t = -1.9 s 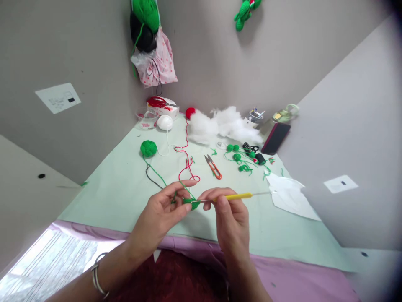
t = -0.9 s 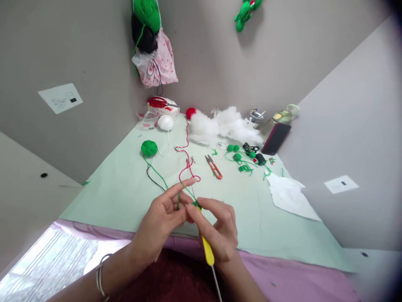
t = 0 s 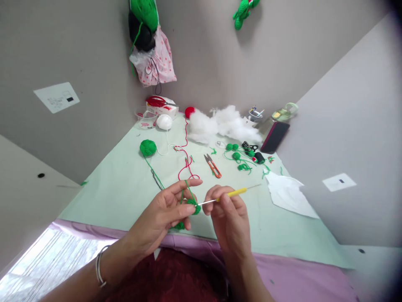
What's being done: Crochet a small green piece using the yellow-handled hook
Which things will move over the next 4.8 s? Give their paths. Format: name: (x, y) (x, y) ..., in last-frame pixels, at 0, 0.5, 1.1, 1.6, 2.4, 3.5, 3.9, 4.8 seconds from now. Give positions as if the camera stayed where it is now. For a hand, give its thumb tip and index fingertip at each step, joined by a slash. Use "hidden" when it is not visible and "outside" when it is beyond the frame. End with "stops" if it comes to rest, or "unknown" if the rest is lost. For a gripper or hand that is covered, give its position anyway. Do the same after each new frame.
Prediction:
yellow-handled crochet hook: (231, 194) (236, 195) (242, 216) (224, 230) (235, 209) (230, 200) (225, 192) (229, 194)
small green crochet piece: (193, 207) (193, 203) (190, 199) (192, 203) (188, 202) (192, 204) (192, 209) (194, 204)
left hand: (200, 204)/(201, 183) (194, 198)/(195, 180) (194, 196)/(196, 181) (196, 195)/(199, 184) (193, 204)/(194, 186) (196, 202)/(195, 176) (197, 206)/(201, 183) (196, 201)/(196, 182)
right hand: (221, 194)/(210, 201) (224, 194)/(213, 199) (214, 204)/(203, 200) (206, 209)/(196, 203) (212, 204)/(200, 202) (213, 198)/(204, 198) (219, 191)/(209, 199) (217, 191)/(208, 195)

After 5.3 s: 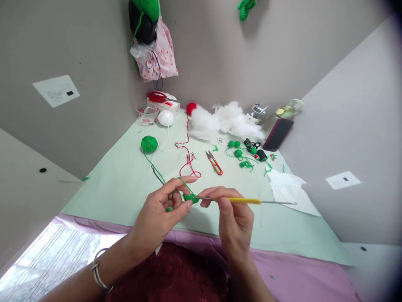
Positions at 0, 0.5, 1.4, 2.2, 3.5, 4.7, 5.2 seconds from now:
yellow-handled crochet hook: (241, 200) (230, 223) (229, 199) (216, 236) (237, 200) (242, 214) (206, 233)
right hand: (221, 196)/(207, 198) (208, 206)/(200, 198) (209, 192)/(202, 192) (199, 210)/(188, 201) (217, 195)/(208, 197) (216, 202)/(206, 197) (199, 205)/(193, 198)

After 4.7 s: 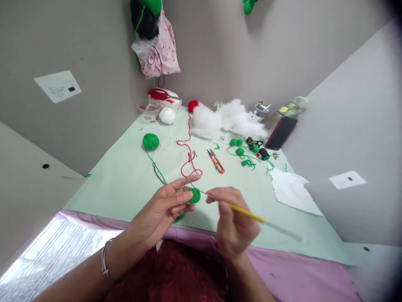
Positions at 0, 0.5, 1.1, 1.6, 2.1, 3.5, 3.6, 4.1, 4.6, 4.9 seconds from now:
yellow-handled crochet hook: (245, 212) (208, 231) (233, 188) (242, 207) (241, 189) (209, 237) (220, 238) (218, 227) (235, 196) (232, 189)
right hand: (218, 200)/(208, 195) (201, 202)/(195, 195) (221, 186)/(211, 188) (218, 199)/(206, 195) (231, 188)/(219, 190) (197, 209)/(190, 202) (203, 208)/(196, 201) (203, 203)/(195, 195) (212, 190)/(205, 189) (218, 185)/(209, 187)

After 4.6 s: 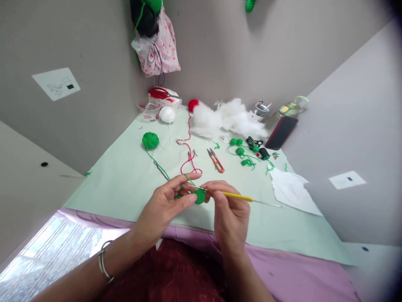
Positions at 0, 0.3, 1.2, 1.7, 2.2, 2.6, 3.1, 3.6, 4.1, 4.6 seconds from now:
yellow-handled crochet hook: (235, 195) (232, 189) (233, 188) (245, 203) (240, 212) (240, 213) (234, 185) (241, 194) (232, 231) (229, 218)
small green crochet piece: (199, 196) (196, 195) (197, 196) (192, 195) (191, 194) (190, 194) (197, 196) (193, 195) (187, 191) (191, 190)
left hand: (199, 192)/(200, 176) (197, 191)/(198, 174) (197, 194)/(199, 174) (194, 195)/(196, 176) (191, 195)/(197, 179) (193, 194)/(191, 175) (194, 191)/(198, 177) (191, 193)/(195, 178) (187, 190)/(192, 175) (195, 189)/(190, 168)
right hand: (212, 189)/(205, 188) (218, 185)/(209, 186) (222, 185)/(213, 187) (221, 195)/(209, 195) (212, 203)/(202, 201) (214, 205)/(202, 204) (226, 182)/(215, 188) (221, 190)/(210, 191) (207, 207)/(198, 202) (205, 200)/(198, 196)

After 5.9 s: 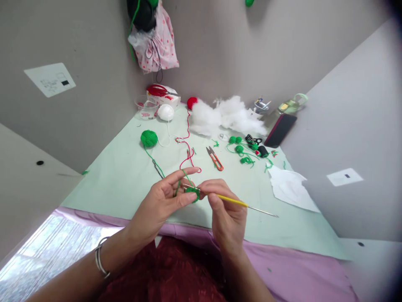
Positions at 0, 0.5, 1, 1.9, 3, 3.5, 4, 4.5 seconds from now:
yellow-handled crochet hook: (231, 200) (229, 188) (234, 193) (229, 191) stops
small green crochet piece: (193, 194) (195, 203) (193, 193) (195, 196) stops
right hand: (209, 192)/(200, 192) (222, 187)/(210, 189) (217, 187)/(206, 189) stops

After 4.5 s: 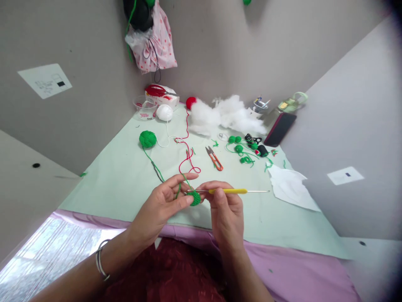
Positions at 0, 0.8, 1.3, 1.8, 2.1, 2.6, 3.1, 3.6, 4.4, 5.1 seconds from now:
yellow-handled crochet hook: (228, 191) (235, 192) (213, 242) (239, 194) (233, 192) (242, 191) (241, 193) (241, 207) (241, 203) (203, 239)
left hand: (197, 193)/(198, 176) (192, 195)/(194, 176) (195, 194)/(195, 175) (195, 192)/(196, 172) (194, 190)/(197, 176) (197, 189)/(194, 187) (196, 189)/(190, 191) (195, 191)/(191, 194) (196, 194)/(195, 171) (198, 197)/(194, 171)
right hand: (215, 187)/(204, 188) (222, 189)/(208, 192) (197, 208)/(187, 202) (222, 190)/(212, 192) (214, 190)/(209, 187) (225, 187)/(217, 186) (220, 190)/(212, 190) (213, 198)/(205, 197) (218, 198)/(209, 198) (199, 207)/(186, 204)

